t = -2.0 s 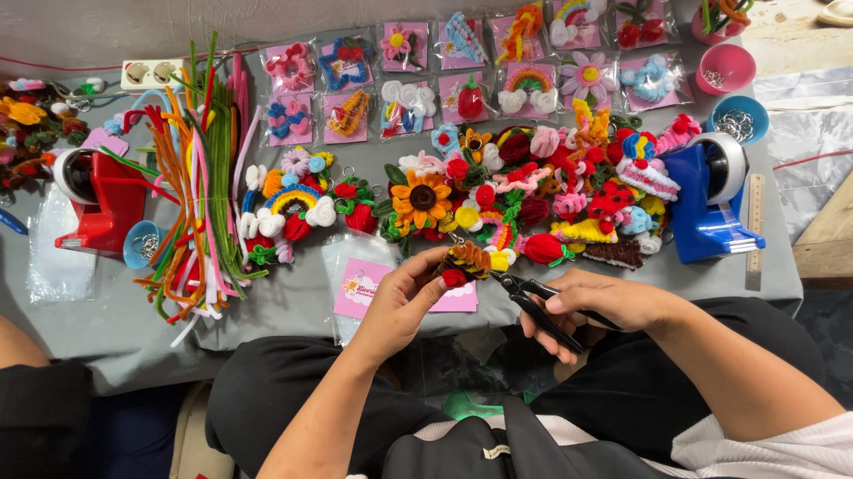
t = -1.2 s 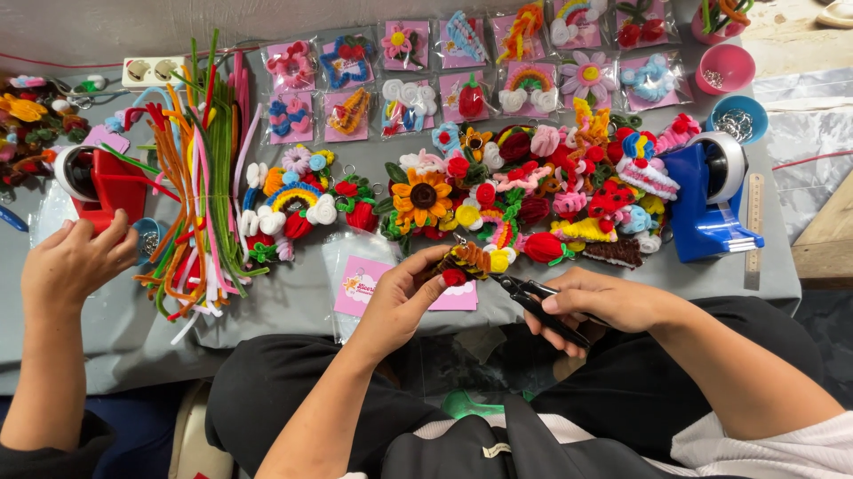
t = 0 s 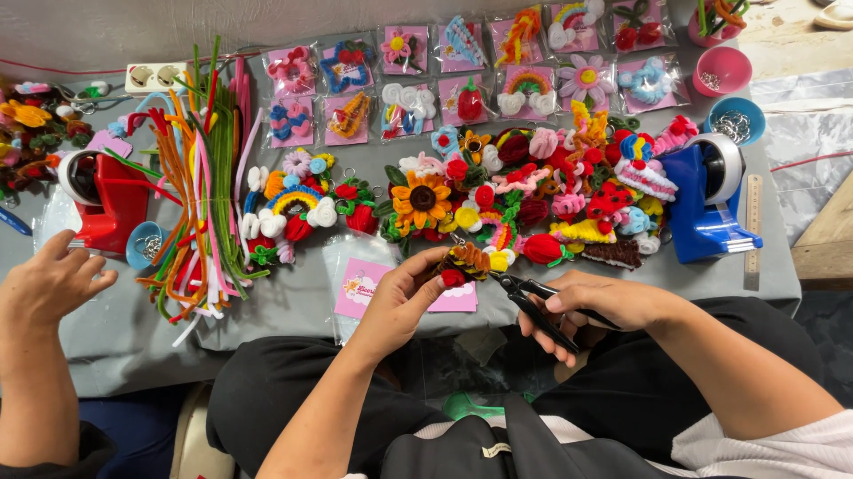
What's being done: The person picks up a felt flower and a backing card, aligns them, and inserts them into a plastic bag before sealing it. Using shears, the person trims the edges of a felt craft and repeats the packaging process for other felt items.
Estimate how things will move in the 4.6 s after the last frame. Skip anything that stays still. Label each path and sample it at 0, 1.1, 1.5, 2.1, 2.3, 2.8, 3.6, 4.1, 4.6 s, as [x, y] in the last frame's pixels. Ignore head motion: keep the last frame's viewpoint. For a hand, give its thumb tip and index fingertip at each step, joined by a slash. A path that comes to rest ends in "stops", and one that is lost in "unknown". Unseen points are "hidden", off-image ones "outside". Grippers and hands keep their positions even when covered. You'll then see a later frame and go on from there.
left hand: [443, 278]/[452, 252] [448, 278]/[455, 250] [460, 284]/[463, 256] [450, 277]/[452, 248] [451, 279]/[451, 250] [454, 281]/[455, 252] [455, 281]/[459, 253] [455, 278]/[459, 250] [449, 274]/[453, 246]
right hand: [549, 310]/[531, 340] [532, 300]/[543, 326] [523, 298]/[531, 276] [526, 295]/[518, 303] [526, 297]/[511, 293] [526, 300]/[514, 298] [528, 296]/[524, 300] [526, 299]/[522, 301] [540, 312]/[532, 314]

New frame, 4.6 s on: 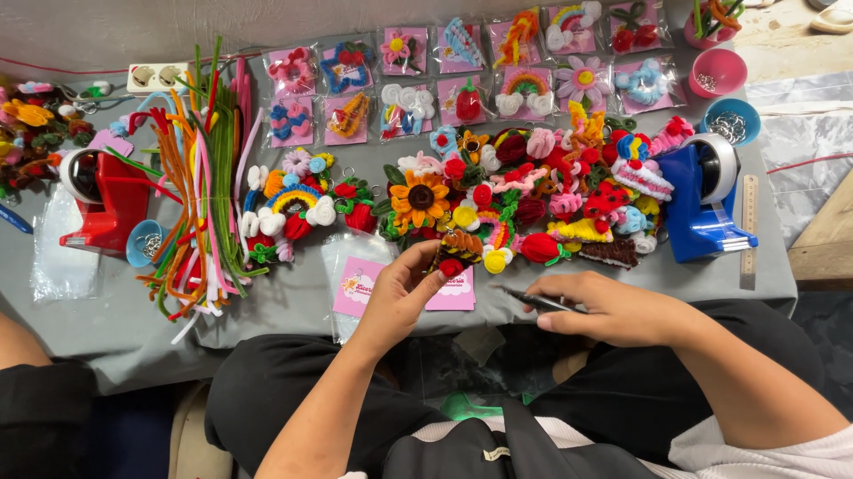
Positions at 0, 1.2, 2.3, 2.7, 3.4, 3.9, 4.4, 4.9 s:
brown and yellow cake-slice craft with red cherry: [456, 251] [491, 283] [492, 284] [491, 282] [463, 271] [481, 276] [476, 278] [484, 287]
black cutting pliers: [540, 302] [543, 253] [535, 251] [535, 251] [540, 275] [531, 248] [539, 245] [540, 235]
left hand: [448, 273]/[452, 245] [487, 298]/[490, 274] [478, 294]/[485, 273] [476, 293]/[485, 272] [449, 278]/[458, 253] [470, 286]/[476, 265] [473, 287]/[471, 264] [474, 289]/[479, 271]
right hand: [538, 311]/[530, 312] [514, 286]/[519, 256] [510, 278]/[509, 254] [512, 280]/[511, 255] [525, 292]/[524, 282] [508, 280]/[509, 261] [512, 267]/[512, 247] [526, 256]/[522, 228]

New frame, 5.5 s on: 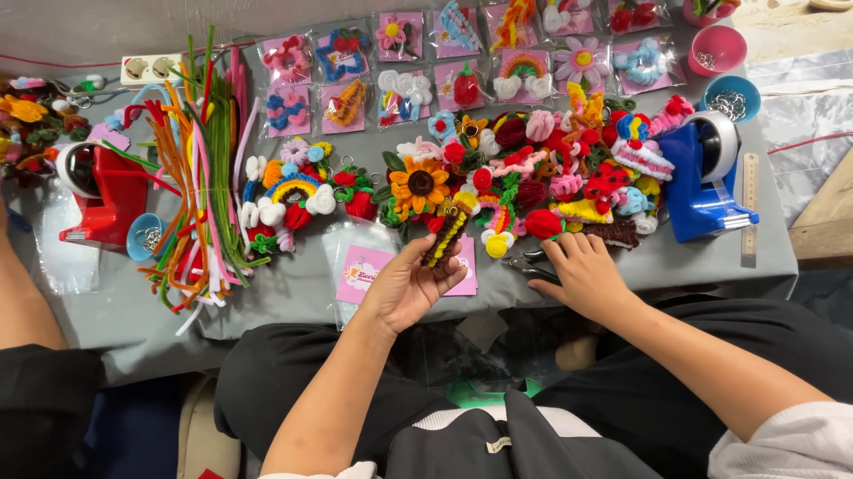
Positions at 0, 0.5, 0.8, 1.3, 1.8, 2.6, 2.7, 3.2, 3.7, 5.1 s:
brown and yellow cake-slice craft with red cherry: [446, 238] [450, 238] [462, 243] [482, 256] [484, 248] [495, 246] stops
left hand: [433, 236]/[449, 244] [435, 240]/[454, 247] [453, 249]/[464, 249] [470, 263]/[476, 261] [472, 258]/[471, 251] [469, 254]/[480, 252] [473, 258]/[484, 254] [471, 260]/[476, 248] [469, 257]/[479, 250] [475, 265]/[474, 255]
right hand: [532, 283]/[547, 247] [525, 272]/[542, 246] [507, 257]/[512, 262] [496, 254]/[497, 264] [510, 241]/[505, 224] [503, 257]/[501, 216] [502, 256]/[501, 216] [522, 230]/[518, 237] [518, 247]/[518, 229] [524, 239]/[519, 228]

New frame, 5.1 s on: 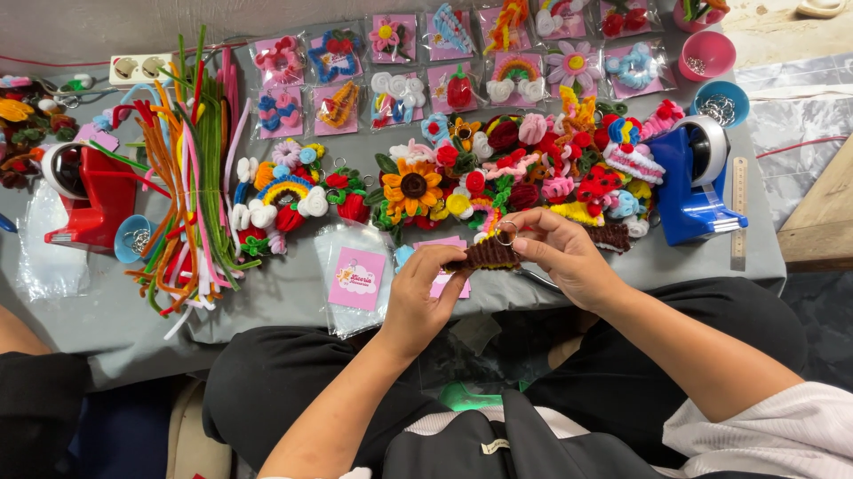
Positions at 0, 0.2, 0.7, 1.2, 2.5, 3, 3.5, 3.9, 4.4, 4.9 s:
brown and yellow cake-slice craft with red cherry: [485, 253] [486, 252] [479, 259] [483, 256] [462, 277] [463, 264] [513, 202] [510, 209] [495, 227] [489, 230]
clear plastic bag with pink backing card: [356, 278] [356, 278] [356, 278] [358, 278] [421, 236] [434, 246] [429, 248] [444, 263] [440, 296] [433, 308]
left hand: [466, 267]/[465, 256] [469, 271]/[465, 257] [466, 268]/[462, 262] [331, 229]/[332, 224] [384, 207]/[387, 207] [429, 234]/[432, 209] [429, 229]/[434, 223] [456, 247]/[459, 243] [458, 262]/[459, 259] [457, 263]/[461, 266]
right hand: [516, 241]/[510, 230] [517, 239]/[517, 235] [503, 258]/[521, 251] [500, 255]/[519, 249] [476, 271]/[457, 206] [475, 252]/[466, 244] [527, 190]/[518, 171] [523, 196]/[519, 173] [513, 219]/[502, 195] [510, 221]/[498, 198]

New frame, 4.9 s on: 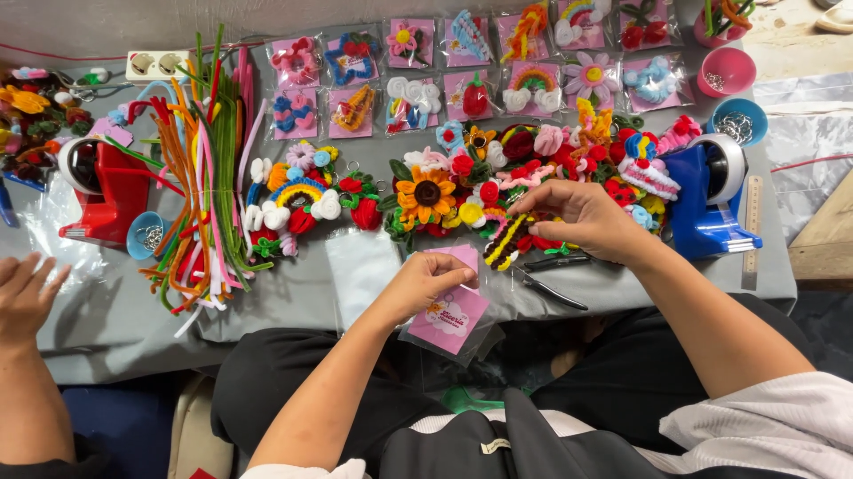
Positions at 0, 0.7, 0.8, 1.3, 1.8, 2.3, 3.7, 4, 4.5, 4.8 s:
brown and yellow cake-slice craft with red cherry: [508, 241] [495, 252] [492, 253] [487, 255] [501, 234] [486, 224] [464, 246] [466, 248] [471, 250] [482, 258]
clear plastic bag with pink backing card: [449, 317] [453, 322] [456, 319] [465, 310] [477, 280] [457, 245] [460, 246] [461, 246] [466, 248] [474, 256]
left hand: [473, 272]/[476, 275] [480, 283]/[484, 273] [481, 281]/[485, 270] [478, 268]/[481, 261] [464, 279]/[468, 268] [430, 229]/[439, 229] [447, 238]/[453, 232] [447, 240]/[450, 232] [451, 242]/[452, 237] [475, 250]/[475, 238]
right hand: [529, 232]/[518, 209] [503, 243]/[498, 222] [500, 243]/[497, 224] [494, 247]/[495, 229] [517, 222]/[516, 205] [511, 223]/[512, 214] [520, 231]/[510, 240] [515, 235]/[504, 244] [516, 235]/[503, 227] [502, 244]/[501, 239]

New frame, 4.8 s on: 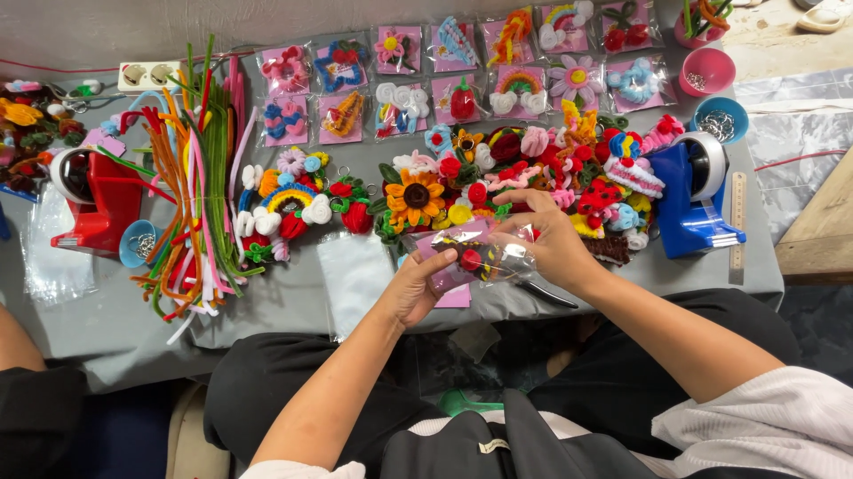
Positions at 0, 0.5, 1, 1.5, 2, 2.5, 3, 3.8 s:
brown and yellow cake-slice craft with red cherry: [471, 257] [461, 260] [459, 251] [467, 253] [462, 267] [453, 246] [464, 256] [472, 241]
clear plastic bag with pink backing card: [462, 254] [456, 256] [454, 249] [461, 242] [465, 254] [455, 236] [464, 248] [472, 232]
left hand: [464, 248]/[464, 237] [452, 241]/[457, 240] [444, 233]/[450, 236] [413, 222]/[445, 221] [458, 243]/[462, 233] [425, 222]/[439, 220] [438, 224]/[441, 223] [442, 208]/[447, 210]
right hand: [489, 242]/[489, 237] [496, 261]/[485, 254] [498, 232]/[490, 234] [509, 253]/[505, 247] [502, 261]/[495, 256] [501, 232]/[506, 192] [499, 218]/[496, 218] [507, 205]/[517, 192]

